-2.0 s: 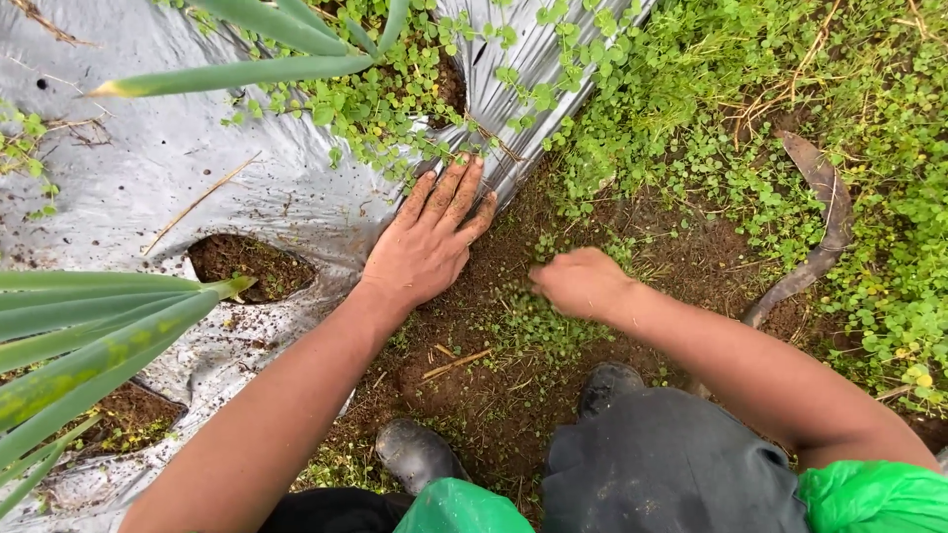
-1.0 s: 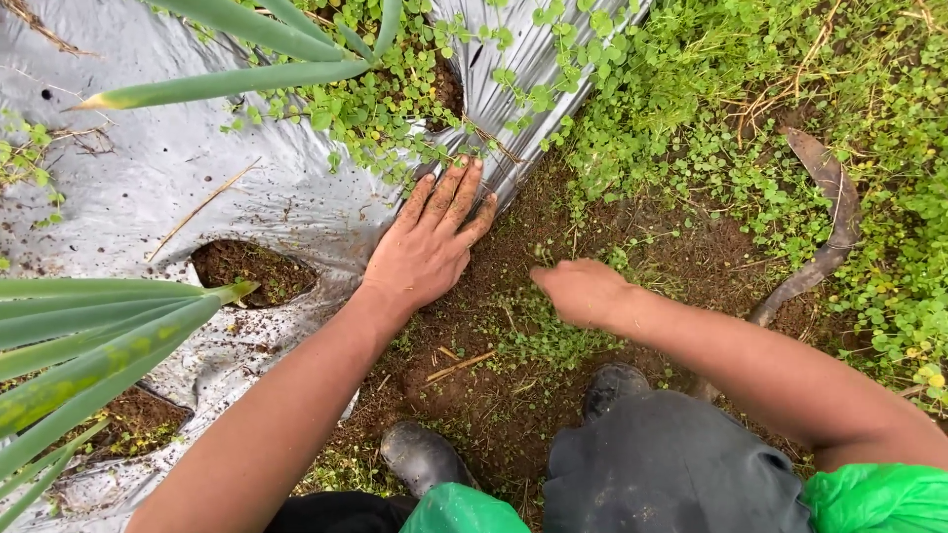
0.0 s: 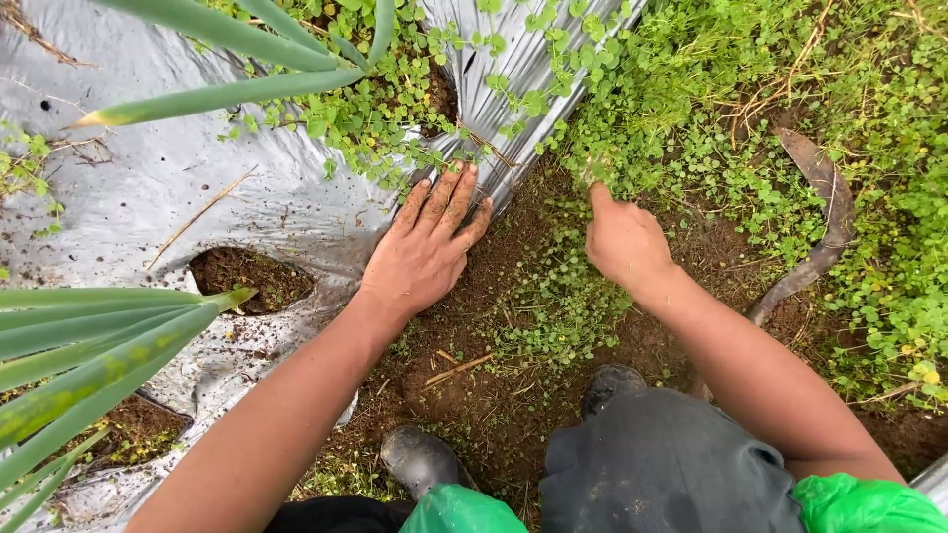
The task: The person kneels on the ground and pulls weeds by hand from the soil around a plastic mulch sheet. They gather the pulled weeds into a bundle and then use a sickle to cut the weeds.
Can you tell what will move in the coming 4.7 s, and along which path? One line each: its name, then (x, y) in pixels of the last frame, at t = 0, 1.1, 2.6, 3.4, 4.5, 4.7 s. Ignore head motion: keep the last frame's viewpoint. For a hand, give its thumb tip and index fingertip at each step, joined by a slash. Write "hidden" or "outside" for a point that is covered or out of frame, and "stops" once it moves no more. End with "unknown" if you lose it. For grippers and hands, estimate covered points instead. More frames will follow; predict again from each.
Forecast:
left hand: (467, 245)/(495, 204) (466, 247)/(492, 208) (466, 247)/(493, 208) (465, 247)/(494, 207) (517, 185)/(534, 148) (523, 177)/(539, 143)
right hand: (586, 224)/(593, 212) (558, 215)/(569, 222) (537, 266)/(541, 268) (535, 255)/(534, 260) (578, 169)/(616, 129) (580, 164)/(582, 137)

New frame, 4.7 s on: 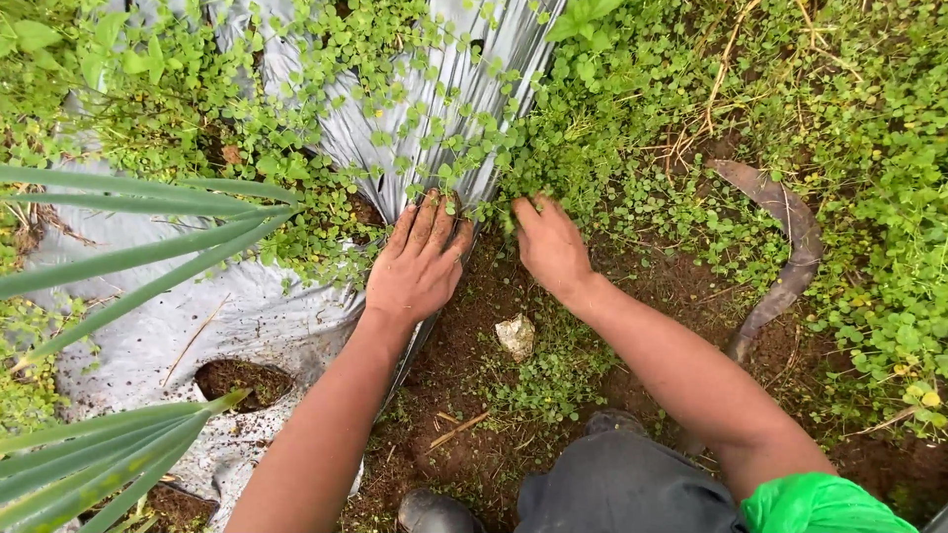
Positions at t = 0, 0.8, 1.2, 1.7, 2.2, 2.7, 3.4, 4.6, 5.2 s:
right hand: (522, 229)/(519, 205) (498, 239)/(502, 193) (528, 273)/(510, 278) (492, 237)/(496, 193) (520, 289)/(507, 283) (510, 232)/(500, 227) (513, 214)/(507, 206) (517, 240)/(529, 227) (519, 292)/(532, 288)

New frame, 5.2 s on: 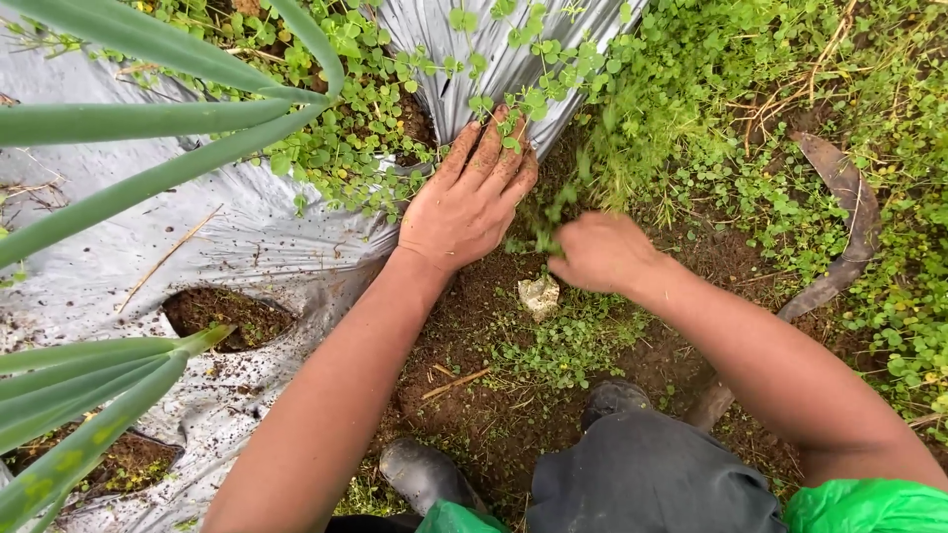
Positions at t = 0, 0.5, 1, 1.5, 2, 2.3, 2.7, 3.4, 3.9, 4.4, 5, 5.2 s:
small pale stone: (538, 295) (538, 295) (538, 295) (538, 295) (537, 292) (548, 250) (513, 295) (504, 337) stops
right hand: (560, 249)/(571, 246) (576, 189)/(591, 138) (554, 256)/(551, 251) (585, 188)/(606, 143) (577, 305)/(549, 296) (574, 201)/(597, 172) (568, 285)/(545, 281) (584, 298)/(549, 304) (587, 264)/(565, 251) (620, 199)/(601, 155) (600, 284)/(590, 283) (626, 213)/(654, 192)

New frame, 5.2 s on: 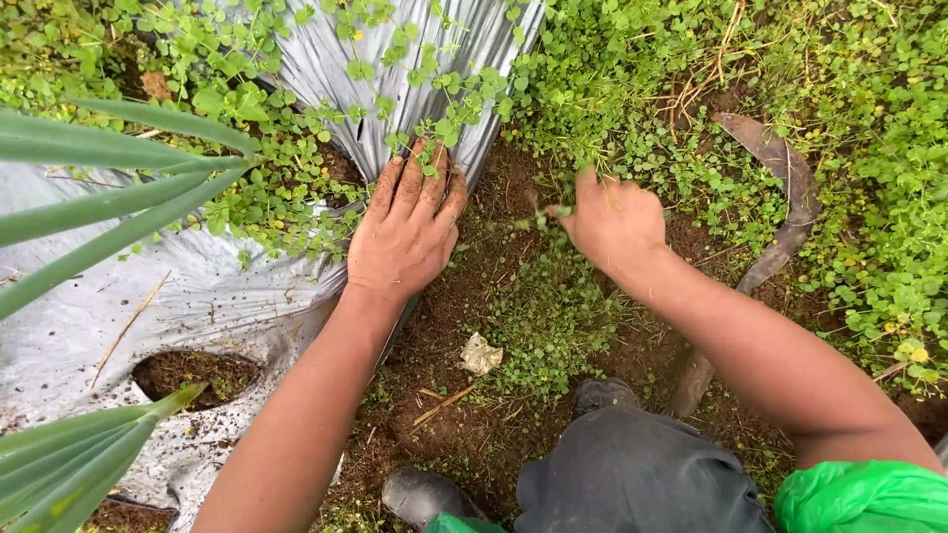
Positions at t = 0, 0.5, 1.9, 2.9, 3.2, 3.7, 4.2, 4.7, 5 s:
curved sickle with wooden handle: (775, 255) (775, 255) (775, 255) (775, 255) (763, 265) (816, 274) (848, 98) (834, 42) (929, 8)
left hand: (453, 209)/(463, 168) (453, 202)/(465, 158) (444, 228)/(452, 185) (454, 210)/(460, 172) (453, 210)/(462, 171) (458, 213)/(466, 169) (555, 67)/(573, 7) outside outside
right hand: (564, 214)/(588, 189) (549, 268)/(555, 286) (779, 333)/(778, 315) (718, 256)/(738, 271) (724, 299)/(745, 317) (793, 300)/(811, 291) (834, 121)/(850, 113) (822, 78)/(808, 92) (920, 59)/(906, 81)

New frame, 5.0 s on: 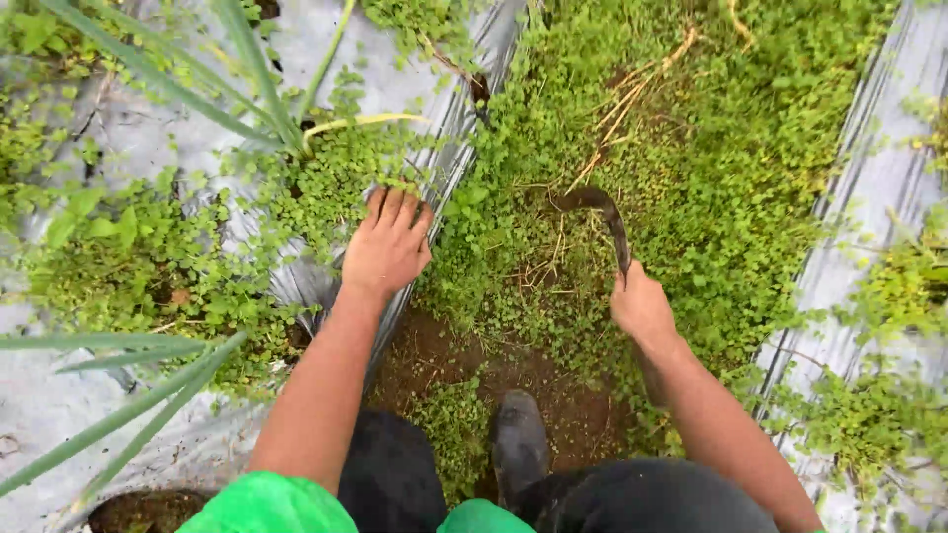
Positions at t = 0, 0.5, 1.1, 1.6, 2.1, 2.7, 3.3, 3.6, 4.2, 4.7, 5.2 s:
curved sickle with wooden handle: (622, 255) (639, 268) (647, 288) stops
bunch of dry tan stalks: (630, 96) (630, 96) (630, 96) (630, 96) (631, 178) (661, 187) (631, 191) (642, 208) (635, 229) (631, 246) (633, 252)
left hand: (430, 243)/(431, 213) (435, 239)/(430, 208) (437, 232)/(439, 202) (438, 234)/(439, 202) (441, 235)/(439, 202) (591, 246)/(566, 231) (569, 251)/(559, 269) (569, 297)/(560, 321) (505, 323)/(504, 368) (460, 286)/(483, 322) (444, 271)/(455, 271)
right hand: (618, 281)/(619, 289) (628, 288)/(620, 295) (617, 312)/(633, 329) (579, 229)/(587, 234) (603, 235)/(599, 244) (640, 292)/(641, 293) (575, 286)/(559, 274) (627, 257)/(620, 258) (535, 325)/(521, 283) (508, 296)/(508, 297) (511, 299)/(498, 265)

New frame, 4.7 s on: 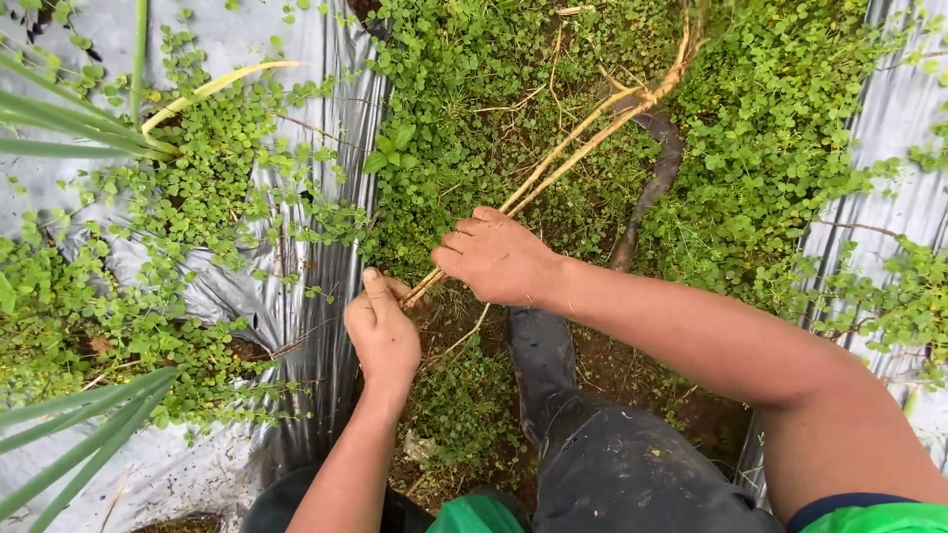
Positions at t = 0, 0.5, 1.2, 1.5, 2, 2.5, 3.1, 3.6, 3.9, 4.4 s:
bunch of dry tan stalks: (551, 167) (537, 182) (559, 194) (552, 206) (555, 212) (550, 215) (561, 205) (519, 243) (485, 261) (424, 269)
left hand: (367, 273)/(413, 305) (299, 277)/(312, 273) (385, 288)/(402, 287) (467, 348)/(452, 335) (459, 364)/(445, 348) (479, 349)/(452, 331) (468, 332)/(440, 330) (419, 329)/(419, 356) (417, 325)/(384, 294) (356, 282)/(349, 281)
right hand: (448, 262)/(454, 261) (416, 279)/(392, 240) (450, 281)/(459, 277) (456, 314)/(463, 318) (499, 315)/(479, 300) (474, 308)/(468, 308) (470, 304)/(477, 287) (422, 305)/(430, 303) (424, 321)/(328, 267) (461, 284)/(399, 208)

